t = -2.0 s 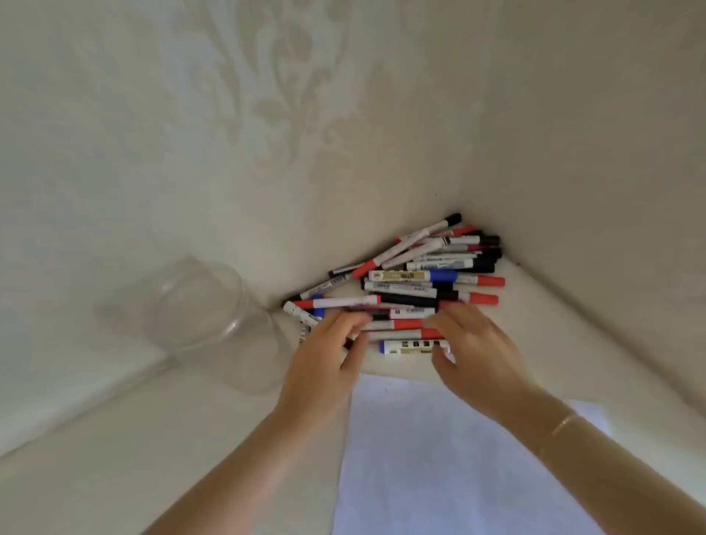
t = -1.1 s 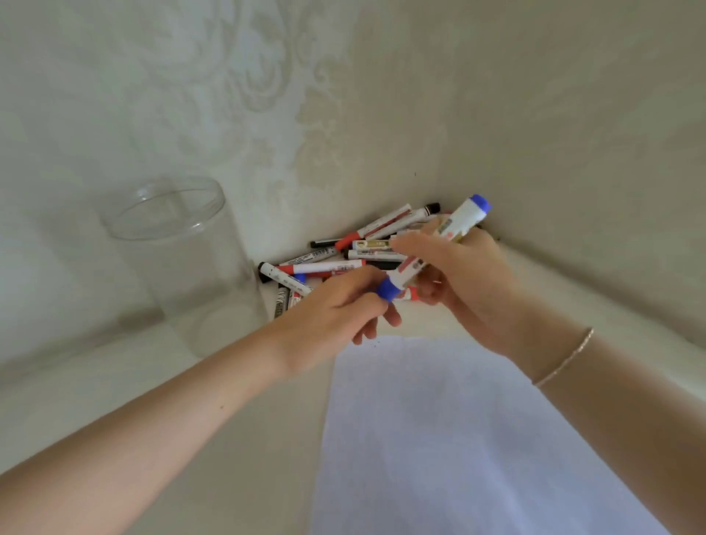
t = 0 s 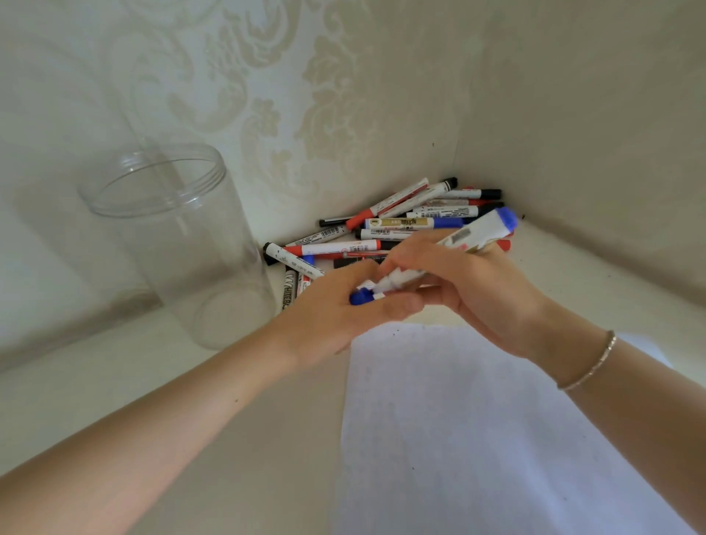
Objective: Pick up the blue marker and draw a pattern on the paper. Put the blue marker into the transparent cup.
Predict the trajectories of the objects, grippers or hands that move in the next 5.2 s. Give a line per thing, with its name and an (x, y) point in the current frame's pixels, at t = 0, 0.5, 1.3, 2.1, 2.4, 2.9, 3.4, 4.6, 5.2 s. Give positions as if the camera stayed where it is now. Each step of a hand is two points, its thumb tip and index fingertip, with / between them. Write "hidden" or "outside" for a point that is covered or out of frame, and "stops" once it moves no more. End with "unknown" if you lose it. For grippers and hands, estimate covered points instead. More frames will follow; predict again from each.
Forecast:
blue-capped marker with gold label: (447, 249) (470, 258) (442, 285) (444, 284) (439, 282) (435, 283) (407, 301) (366, 328) outside
left hand: (429, 296)/(403, 297) (407, 387)/(386, 318) (416, 384)/(378, 341) (418, 380)/(380, 336) (418, 381)/(381, 339) (363, 318)/(363, 311) (380, 328)/(376, 313) (342, 300)/(321, 340) outside
right hand: (394, 255)/(386, 272) (415, 258)/(429, 266) (406, 300)/(421, 306) (404, 301)/(417, 306) (408, 301)/(423, 307) (423, 258)/(421, 272) (391, 281)/(406, 302) (380, 283)/(410, 329) (327, 225)/(339, 233)

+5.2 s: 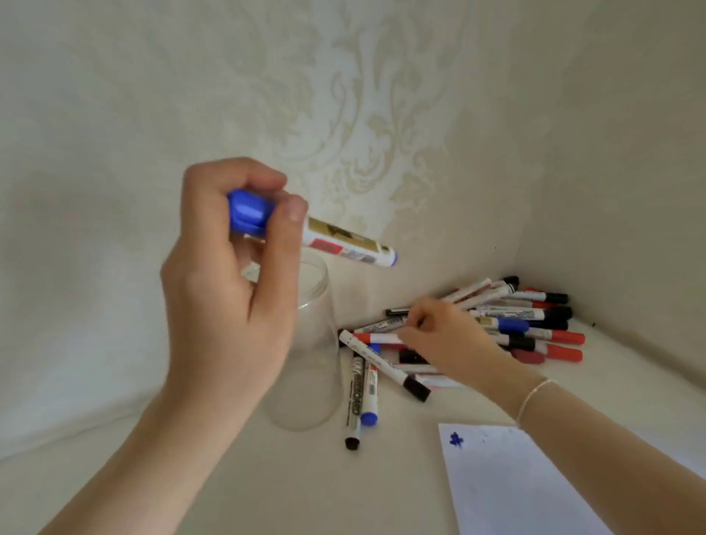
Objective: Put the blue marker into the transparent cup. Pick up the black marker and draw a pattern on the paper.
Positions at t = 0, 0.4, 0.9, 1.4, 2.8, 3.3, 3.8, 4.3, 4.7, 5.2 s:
blue-capped marker with gold label: (314, 232) (273, 268) (310, 356) (301, 360) stops
black-capped white marker: (384, 365) (372, 355) (383, 337) (416, 311) (549, 345) (546, 400) (524, 386) stops
left hand: (290, 201)/(278, 187) (280, 213)/(275, 220) (312, 335)/(316, 326) (343, 185)/(352, 210) (489, 436)/(450, 396) (489, 485)/(457, 410) (482, 502)/(464, 403) (485, 496)/(462, 405) stops
right hand: (398, 321)/(407, 328) (384, 366)/(381, 349) (390, 348)/(389, 343) (396, 325)/(396, 318) (482, 321)/(488, 337) (476, 365)/(493, 385) (471, 379)/(488, 401) (480, 390)/(493, 403) (484, 392)/(499, 405) (481, 395)/(492, 409)

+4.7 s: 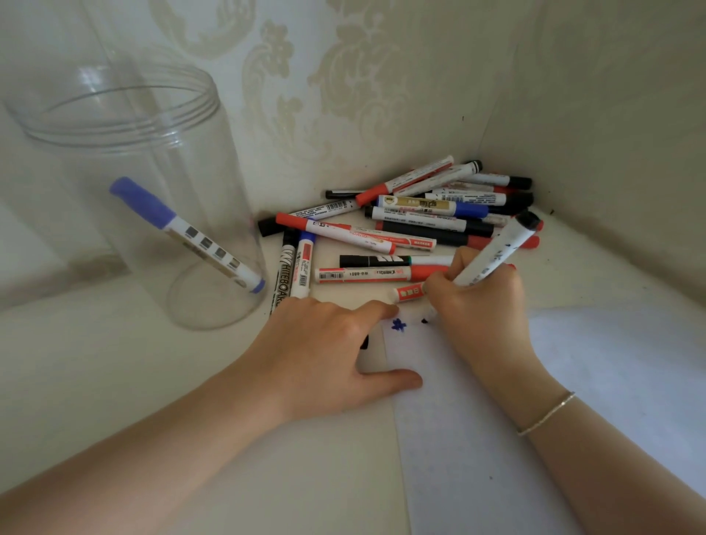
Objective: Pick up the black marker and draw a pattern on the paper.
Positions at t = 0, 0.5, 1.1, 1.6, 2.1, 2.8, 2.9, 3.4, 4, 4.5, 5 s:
black-capped white marker: (485, 264) (485, 266) (482, 268) (480, 270) (479, 267) (482, 269) (482, 267) (509, 270) (456, 288) (432, 292) (422, 298)
left hand: (426, 387)/(411, 294) (428, 384)/(407, 297) (407, 339)/(397, 315) (419, 348)/(396, 305) (422, 348)/(398, 301) (421, 346)/(397, 301) (421, 345)/(398, 300) (405, 327)/(379, 293) (402, 327)/(384, 314) (405, 323)/(386, 318) (408, 325)/(376, 321)
right hand: (435, 281)/(451, 294) (432, 284)/(442, 298) (424, 280)/(436, 297) (423, 281)/(433, 298) (429, 283)/(444, 300) (428, 281)/(438, 298) (430, 284)/(443, 299) (465, 236)/(450, 256) (405, 278)/(411, 290) (419, 262)/(440, 265) (416, 269)/(444, 326)

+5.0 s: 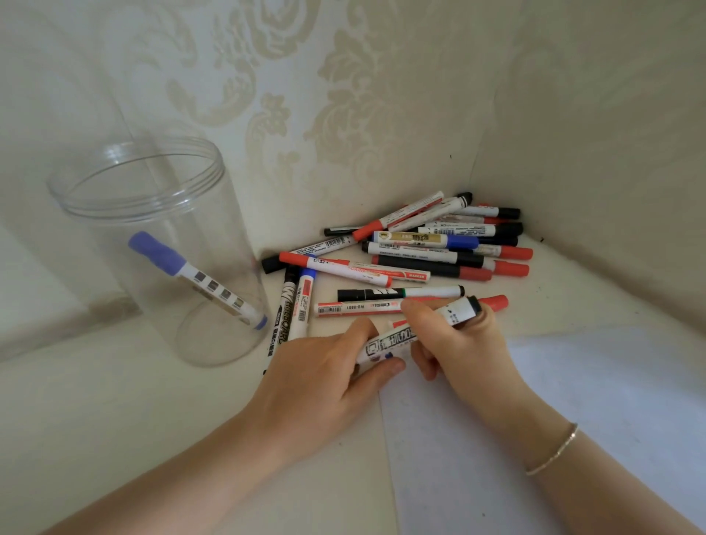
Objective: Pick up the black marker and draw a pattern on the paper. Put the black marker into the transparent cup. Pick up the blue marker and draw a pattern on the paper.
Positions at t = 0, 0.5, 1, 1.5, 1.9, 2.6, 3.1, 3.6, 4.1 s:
black-capped white marker: (410, 333) (407, 339) (405, 344) (328, 220) outside (209, 272) (193, 273) stops
blue-capped marker with gold label: (302, 307) (302, 307) (302, 307) (302, 307) (302, 307) (323, 225) (413, 197) (455, 233) (534, 238)
left hand: (400, 357)/(371, 354) (394, 356)/(366, 361) (394, 362)/(371, 360) (343, 238)/(319, 207) outside (197, 244)/(219, 240) (366, 231)/(346, 224) (441, 264)/(445, 273) (429, 386)/(416, 341)
right hand: (407, 304)/(435, 358) (401, 304)/(434, 372) (395, 315)/(432, 369) (392, 178)/(399, 250) (323, 299)/(289, 290) (319, 228)/(333, 216) (365, 178)/(407, 190) (413, 222)/(429, 243) (485, 209)/(482, 218)

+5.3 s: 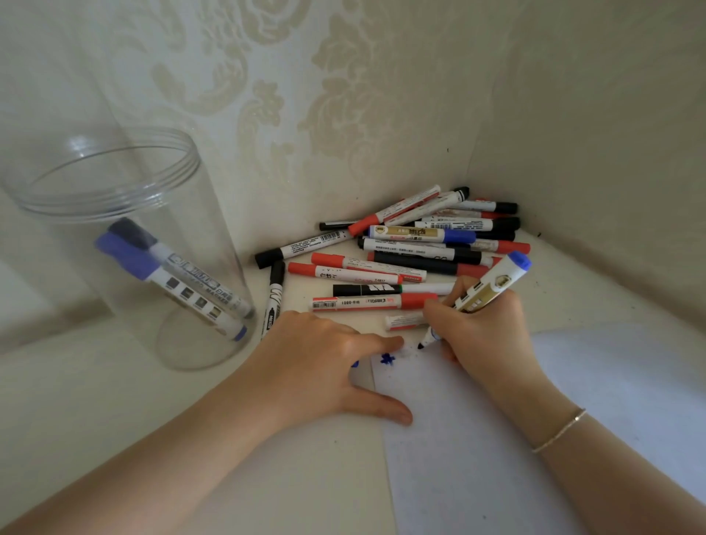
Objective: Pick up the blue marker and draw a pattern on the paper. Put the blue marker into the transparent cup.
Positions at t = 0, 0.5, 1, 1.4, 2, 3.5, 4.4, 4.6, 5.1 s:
blue-capped marker with gold label: (480, 297) (482, 294) (477, 298) (476, 295) (481, 299) (406, 300) (57, 97) (155, 205) (178, 262)
black marker with WHITEBOARD lettering: (272, 307) (272, 307) (272, 307) (272, 307) (272, 307) (272, 307) (272, 307) (253, 344) (285, 145)
left hand: (419, 415)/(403, 352) (419, 421)/(417, 332) (422, 415)/(409, 334) (419, 412)/(405, 336) (421, 384)/(377, 320) (400, 291)/(393, 294) (87, 26)/(54, 2) (173, 180)/(173, 171) (188, 142)/(192, 154)
right hand: (431, 307)/(448, 320) (434, 308)/(448, 322) (430, 310)/(446, 323) (432, 310)/(448, 322) (466, 267)/(443, 289) (425, 281)/(428, 306) (313, 334)/(280, 322) (299, 316)/(276, 311) (302, 203)/(299, 185)

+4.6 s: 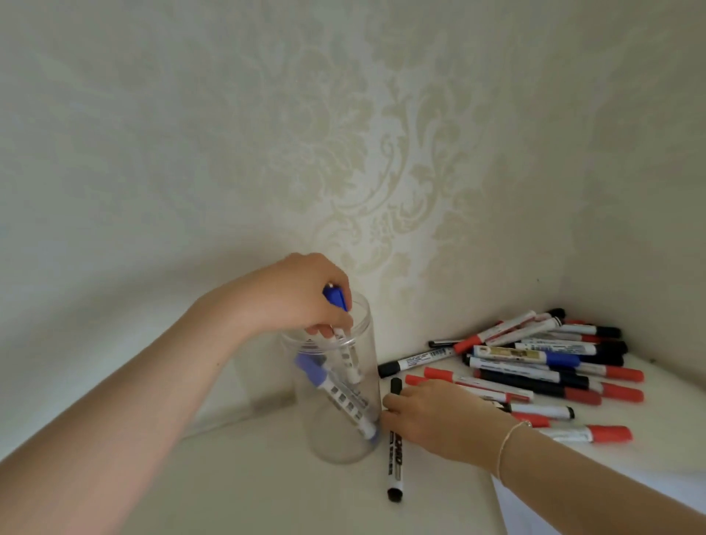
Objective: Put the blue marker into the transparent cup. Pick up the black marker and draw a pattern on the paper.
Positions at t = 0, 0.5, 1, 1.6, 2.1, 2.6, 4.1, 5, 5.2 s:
blue-capped marker with gold label: (345, 336) (345, 371) stops
black marker with WHITEBOARD lettering: (395, 440) (438, 313) (530, 289) outside (653, 423) (626, 421) (616, 414) (599, 445) (580, 451)
left hand: (350, 319)/(350, 312) (358, 294)/(356, 299) (490, 318)/(485, 342) (566, 384)/(487, 394) (545, 506)/(547, 444) (541, 502)/(541, 449) (541, 501)/(543, 445) (540, 500)/(544, 446) (543, 494)/(554, 445)
right hand: (412, 421)/(393, 415) (424, 330)/(424, 318) (457, 284)/(483, 303) (641, 286)/(685, 312) (573, 408)/(581, 413) (565, 422)/(580, 442) (567, 430)/(580, 445) (549, 426)/(570, 452) (530, 436)/(545, 453)

